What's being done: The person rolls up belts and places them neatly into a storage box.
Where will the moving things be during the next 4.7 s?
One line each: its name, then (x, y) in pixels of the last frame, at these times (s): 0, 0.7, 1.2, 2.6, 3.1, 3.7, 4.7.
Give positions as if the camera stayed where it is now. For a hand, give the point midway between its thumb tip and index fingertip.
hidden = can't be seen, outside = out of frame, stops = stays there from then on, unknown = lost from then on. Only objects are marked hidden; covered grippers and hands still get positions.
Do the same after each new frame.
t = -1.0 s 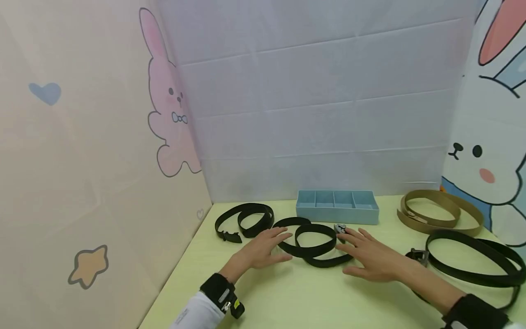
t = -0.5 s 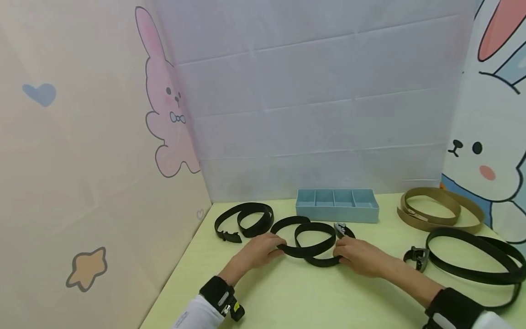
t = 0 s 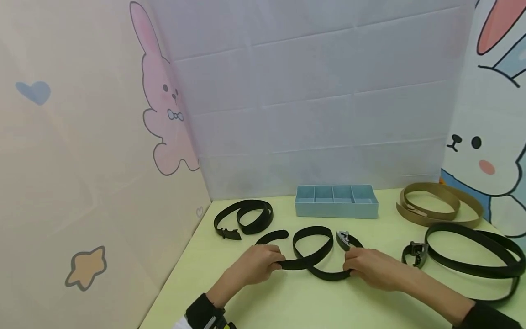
black belt with silver buckle: (312, 253) (320, 258) (326, 260) (324, 264) (322, 263) (321, 257) (331, 254)
left hand: (281, 266) (302, 256) (331, 275) (298, 246) (288, 251) (291, 249) (292, 247)
right hand: (347, 276) (354, 290) (352, 290) (352, 290) (369, 268) (302, 297) (376, 281)

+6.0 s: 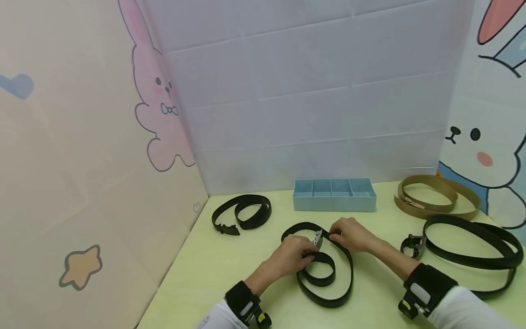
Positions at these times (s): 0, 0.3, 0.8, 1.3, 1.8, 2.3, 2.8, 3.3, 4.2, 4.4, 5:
black belt with silver buckle: (322, 265) (321, 266) (321, 268) (323, 267) (333, 259) (331, 261) (328, 262) (321, 266) (322, 271) (318, 272) (319, 275)
left hand: (315, 255) (316, 255) (315, 253) (304, 249) (293, 287) (316, 235) (305, 236) (284, 253) (297, 254) (314, 237) (324, 242)
right hand: (328, 238) (326, 239) (316, 258) (326, 254) (344, 243) (340, 244) (341, 243) (350, 241) (343, 240) (335, 240) (332, 242)

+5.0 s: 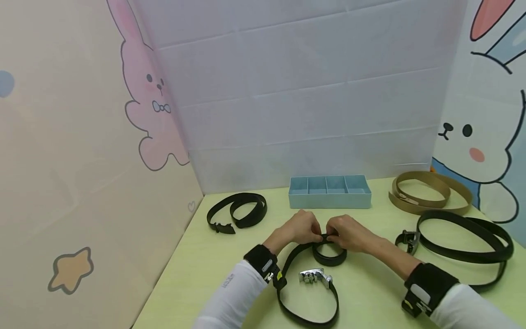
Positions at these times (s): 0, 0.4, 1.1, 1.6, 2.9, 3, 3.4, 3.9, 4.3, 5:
black belt with silver buckle: (315, 272) (312, 274) (317, 270) (314, 264) (321, 262) (322, 262) (321, 267) (320, 268) (321, 269) (319, 260)
left hand: (320, 239) (309, 240) (293, 248) (295, 250) (310, 257) (310, 257) (310, 257) (305, 226) (321, 229) (287, 241)
right hand: (327, 239) (321, 270) (346, 248) (342, 234) (338, 233) (332, 233) (315, 256) (315, 258) (316, 257) (324, 250)

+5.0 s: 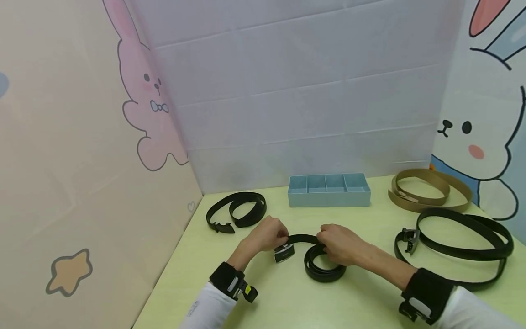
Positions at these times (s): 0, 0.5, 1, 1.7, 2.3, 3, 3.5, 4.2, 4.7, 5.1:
black belt with silver buckle: (319, 259) (321, 258) (323, 262) (325, 262) (326, 268) (310, 258) (312, 258) (310, 262) (312, 261) (318, 246)
left hand: (287, 240) (283, 252) (289, 265) (323, 243) (317, 248) (300, 244) (300, 245) (304, 247) (312, 244) (299, 223)
right hand: (324, 249) (329, 247) (329, 248) (327, 247) (323, 247) (315, 283) (333, 275) (324, 268) (323, 274) (322, 254)

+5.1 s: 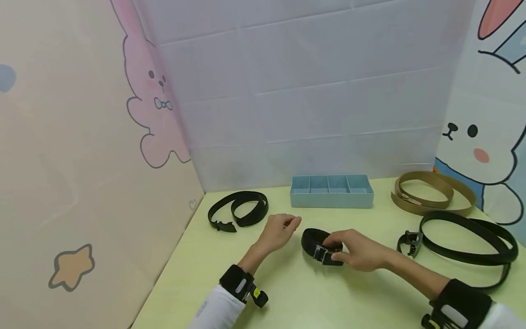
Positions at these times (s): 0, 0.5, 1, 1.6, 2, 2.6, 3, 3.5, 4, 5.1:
black belt with silver buckle: (321, 247) (322, 225) (317, 213) (308, 187) (304, 171) (300, 178) (300, 182) (299, 187) stops
left hand: (301, 223) (318, 223) (313, 212) (305, 188) (302, 175) (298, 184) (298, 191) (298, 193) (291, 193) (233, 231)
right hand: (324, 255) (326, 225) (319, 215) (311, 189) (307, 177) (303, 186) (303, 189) (303, 197) (308, 196) (261, 217)

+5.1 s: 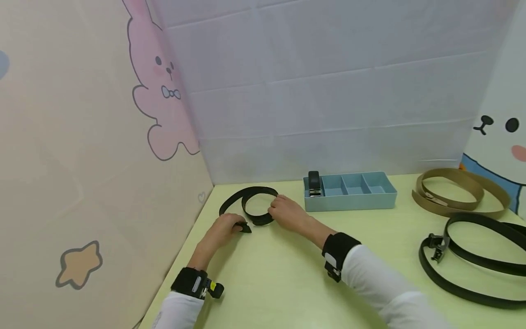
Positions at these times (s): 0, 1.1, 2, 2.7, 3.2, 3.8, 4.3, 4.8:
black belt with dark buckle: (250, 207) (344, 252) (320, 243) (320, 242) (320, 241) (319, 239) (319, 241) (325, 245)
left hand: (243, 228) (281, 262) (277, 251) (331, 263) (331, 261) (325, 261) (321, 262) (316, 268)
right hand: (272, 214) (383, 303) (343, 266) (339, 266) (335, 266) (334, 276) (337, 270) (375, 259)

